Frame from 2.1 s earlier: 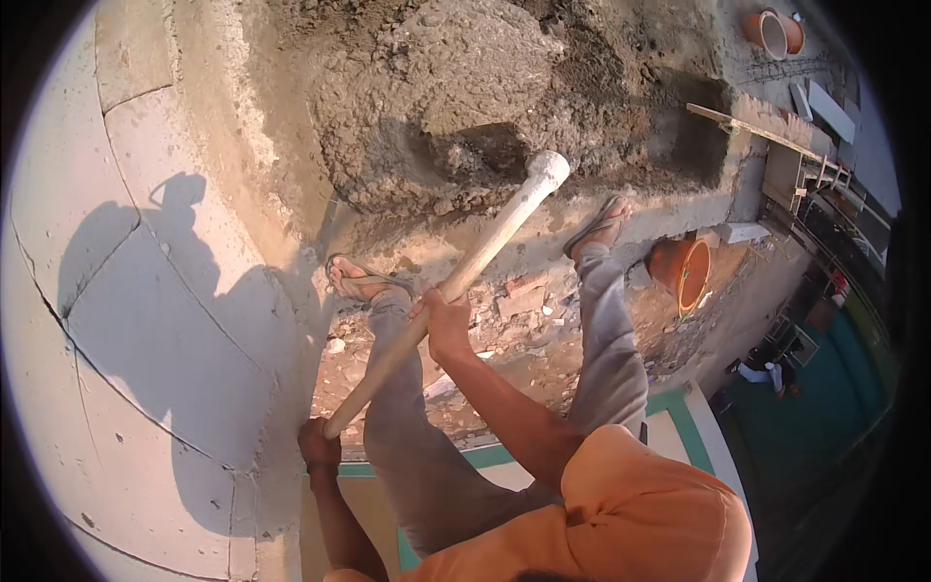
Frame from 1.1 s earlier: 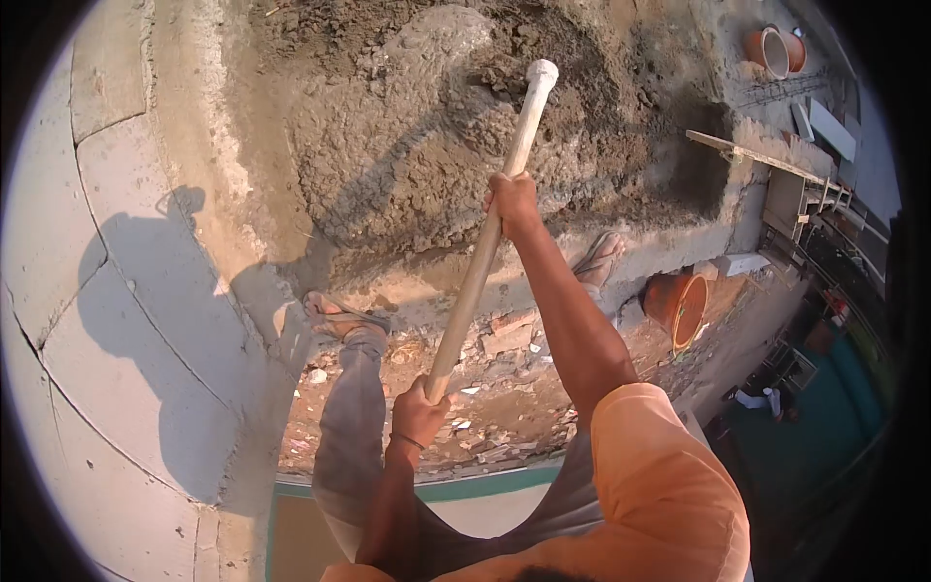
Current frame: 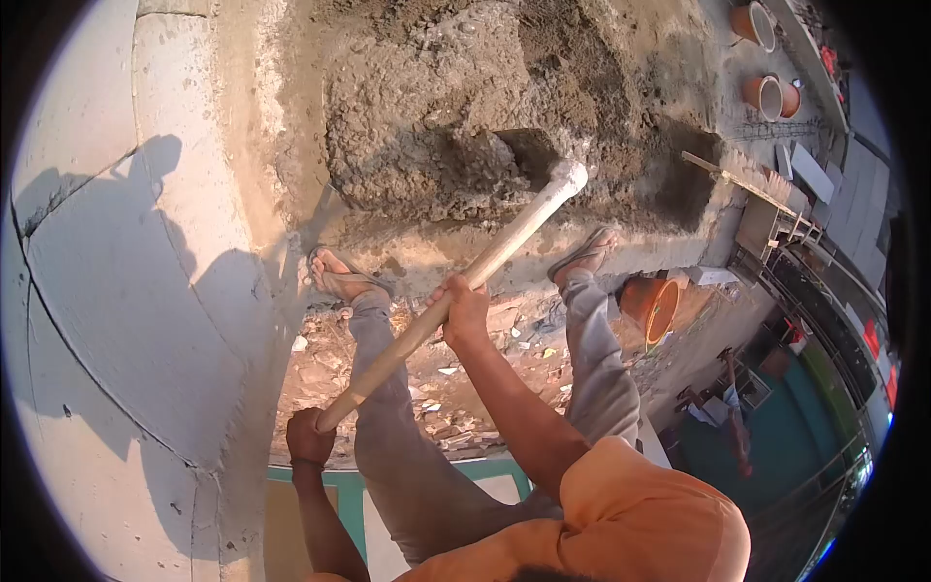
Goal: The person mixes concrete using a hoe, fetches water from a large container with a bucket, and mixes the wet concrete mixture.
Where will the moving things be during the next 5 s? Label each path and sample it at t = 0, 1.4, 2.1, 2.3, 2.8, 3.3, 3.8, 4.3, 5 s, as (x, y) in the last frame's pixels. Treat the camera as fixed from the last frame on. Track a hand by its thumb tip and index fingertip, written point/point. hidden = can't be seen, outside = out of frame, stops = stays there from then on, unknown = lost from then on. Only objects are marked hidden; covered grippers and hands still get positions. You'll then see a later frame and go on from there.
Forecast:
wooden-handled hoe: (495, 255) (484, 248) (505, 110) (534, 190) (539, 68) (551, 106) (449, 103) (622, 82) (478, 259)
left hand: (335, 422)/(326, 419) (354, 438)/(342, 436) (529, 344)/(514, 345) (537, 401)/(524, 397) (493, 263)/(469, 244) (491, 332)/(476, 325) (485, 335)/(462, 331) (543, 268)/(524, 257) (333, 409)/(327, 405)
right hand: (449, 272)/(454, 271) (452, 265)/(451, 268) (480, 129)/(488, 132) (524, 208)/(531, 206) (516, 76)/(520, 80) (520, 131)/(537, 131) (435, 134)/(450, 129) (599, 90)/(604, 92) (431, 286)/(440, 279)

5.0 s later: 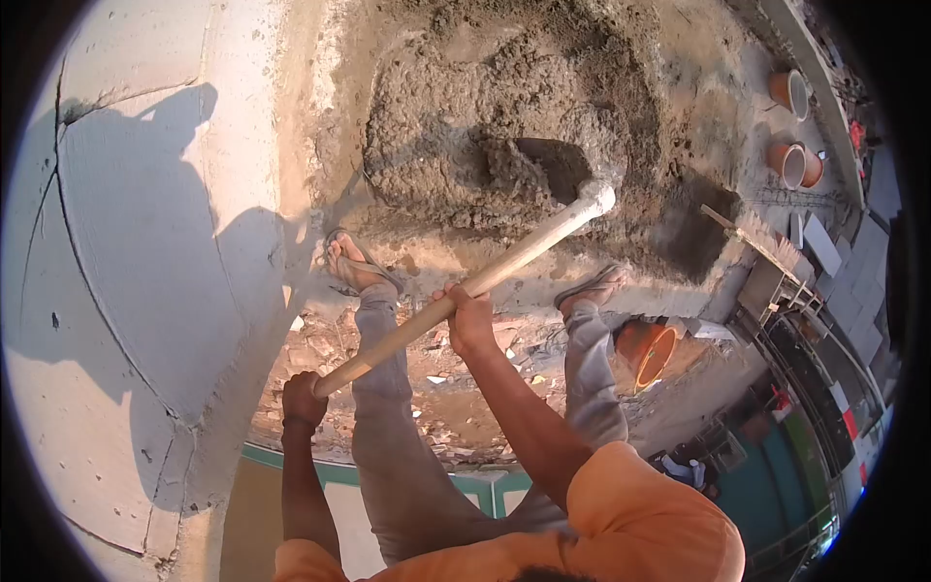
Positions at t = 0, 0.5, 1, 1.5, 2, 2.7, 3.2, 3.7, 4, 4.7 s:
wooden-handled hoe: (499, 269) (670, 208) (556, 213) (506, 219) (562, 111) (612, 236) (540, 271) (625, 262) (574, 247) (615, 214)
left hand: (325, 391)/(319, 386) (544, 363)/(531, 349) (387, 341)/(381, 320) (385, 406)/(371, 396) (516, 318)/(499, 311) (524, 295)/(515, 282) (343, 396)/(338, 389) (551, 308)/(545, 295) (389, 362)/(381, 343) (512, 403)/(493, 392)
right hand: (451, 286)/(460, 281) (646, 208)/(647, 212) (532, 205)/(531, 209) (476, 227)/(477, 230) (537, 118)/(539, 123) (614, 215)/(611, 219) (519, 268)/(519, 269) (622, 244)/(619, 247) (541, 237)/(538, 239) (590, 216)/(592, 220)

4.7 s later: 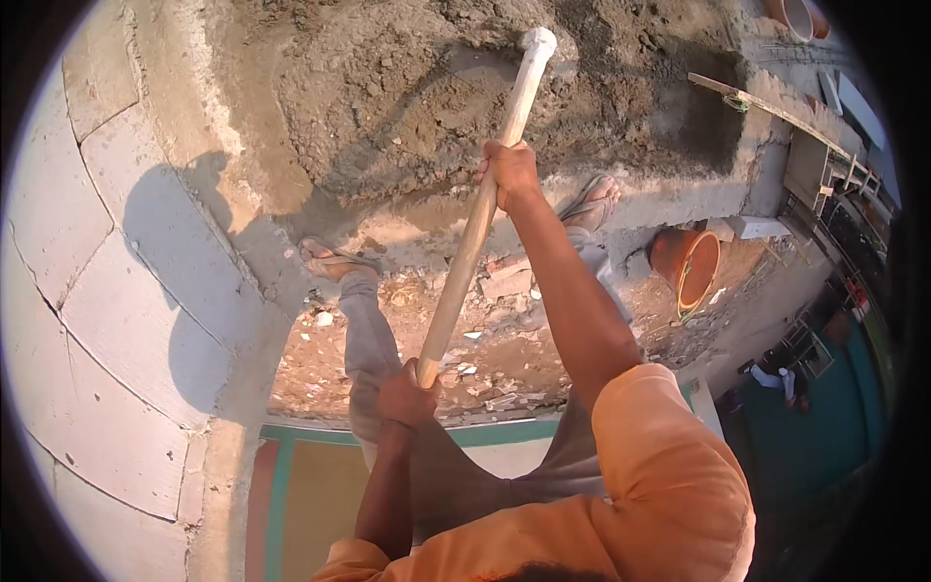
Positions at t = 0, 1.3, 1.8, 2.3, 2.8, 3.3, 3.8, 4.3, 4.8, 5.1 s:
wooden-handled hoe: (512, 128) (483, 132) (422, 89) (355, 146) (367, 67) (501, 117) (404, 233) (589, 160) (417, 248) (419, 143)
left hand: (442, 378)/(422, 369) (415, 371)/(397, 367) (341, 306)/(330, 293) (330, 368)/(320, 364) (455, 307)/(444, 299) (393, 267)/(379, 249) (298, 405)/(290, 405) (473, 289)/(458, 273) (287, 401)/(280, 400) (360, 367)/(347, 363)
right hand: (483, 143)/(493, 146) (457, 145)/(463, 148) (426, 90)/(435, 92) (366, 152)/(372, 154) (372, 90)/(386, 91) (530, 78)/(533, 84) (373, 250)/(376, 249) (606, 125)/(607, 128) (373, 264)/(375, 267) (412, 155)/(418, 157)

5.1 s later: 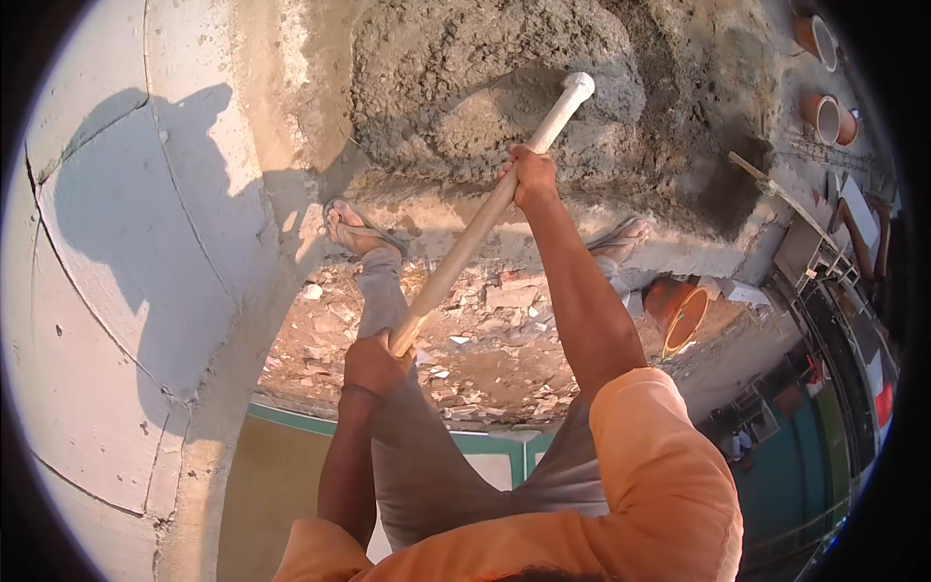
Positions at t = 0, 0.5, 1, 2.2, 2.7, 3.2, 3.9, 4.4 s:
wooden-handled hoe: (541, 141) (585, 71) (486, 63) (511, 260) (547, 36) (500, 155) (535, 183) (526, 155)
left hand: (412, 351)/(393, 344) (495, 292)/(474, 277) (473, 295)/(458, 291) (331, 400)/(325, 399) (495, 324)/(479, 319) (565, 395)/(548, 387) (346, 332)/(339, 322) (415, 359)/(395, 350)
right hand: (515, 149)/(517, 152) (556, 78)/(557, 84) (444, 21)/(455, 27) (446, 283)/(455, 279) (498, 70)/(506, 71) (511, 184)/(516, 187) (501, 186)/(502, 186) (522, 165)/(519, 167)

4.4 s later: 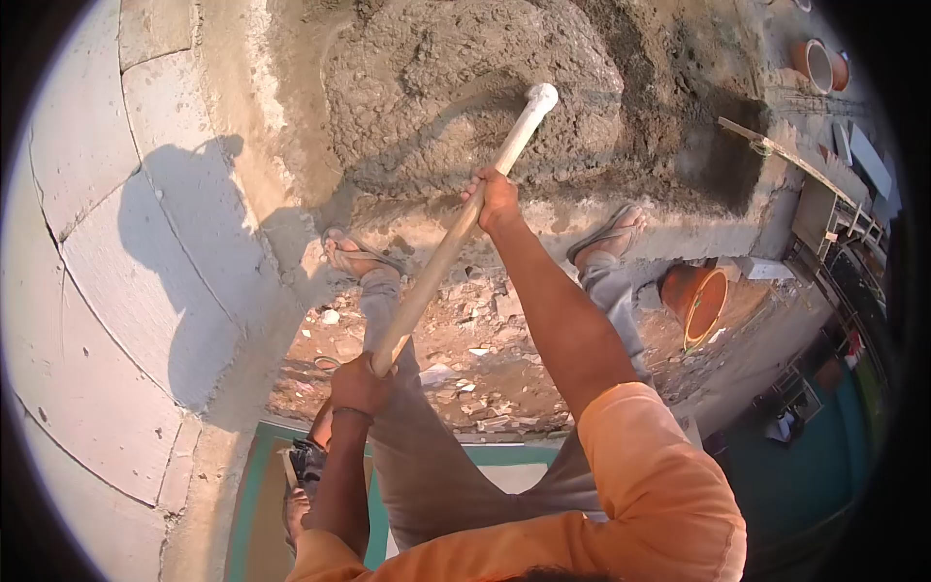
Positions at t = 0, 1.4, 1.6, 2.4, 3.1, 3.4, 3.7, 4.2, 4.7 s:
wooden-handled hoe: (505, 160) (468, 145) (468, 131) (488, 149) (505, 131) stops
orange bucket with yellow handle: (694, 300) (694, 300) (694, 300) (712, 331) (736, 345) (712, 346) (677, 357) (526, 413) (377, 439)
left hand: (393, 370)/(376, 363) (452, 311)/(415, 300) (435, 258)/(382, 254) (568, 311)/(483, 297) (453, 470)/(454, 470) (477, 445)/(480, 443) (453, 567)/(454, 561) outside outside
right hand: (481, 170)/(480, 173) (701, 358)/(698, 355) (691, 332)/(681, 329) (710, 376)/(706, 371) (727, 392)/(722, 388) (719, 397)/(708, 395) (699, 401)/(687, 396) (555, 462)/(556, 445) (397, 485)/(395, 471)

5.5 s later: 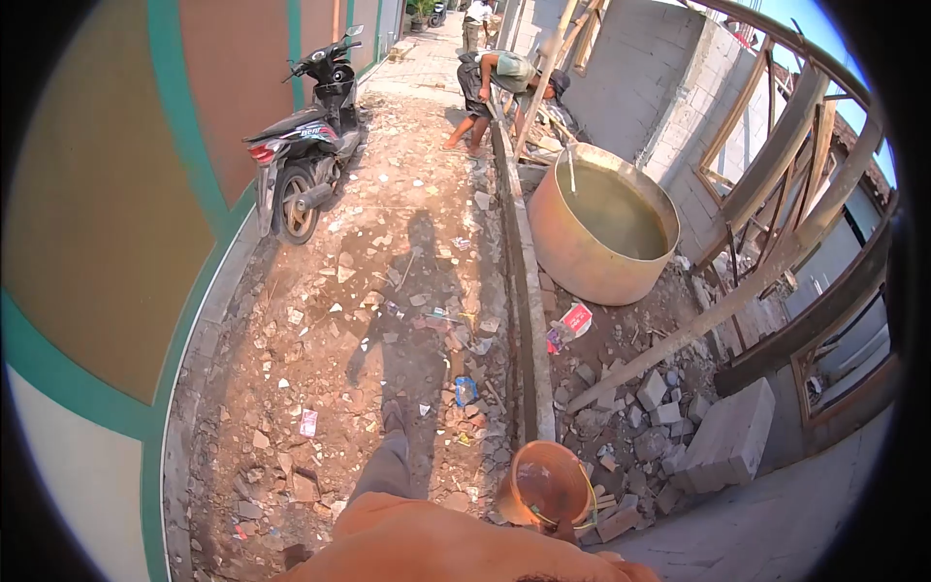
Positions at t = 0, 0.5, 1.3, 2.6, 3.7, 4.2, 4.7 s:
orange bucket with yellow handle: (547, 487) (561, 415) (627, 216) (625, 219) (348, 353) (297, 377) (288, 470)
left hand: (310, 502)/(314, 507) (360, 261)/(361, 264) (433, 213)/(433, 220) (423, 208)/(421, 211) (408, 216)/(407, 217) (542, 250)/(539, 255) (534, 430)/(530, 429)
right hand: (538, 526)/(547, 521) (559, 401)/(555, 402) (628, 225)/(626, 226) (616, 219)/(615, 219) (335, 337)/(338, 346) (297, 357)/(299, 366) (282, 435)/(285, 442)

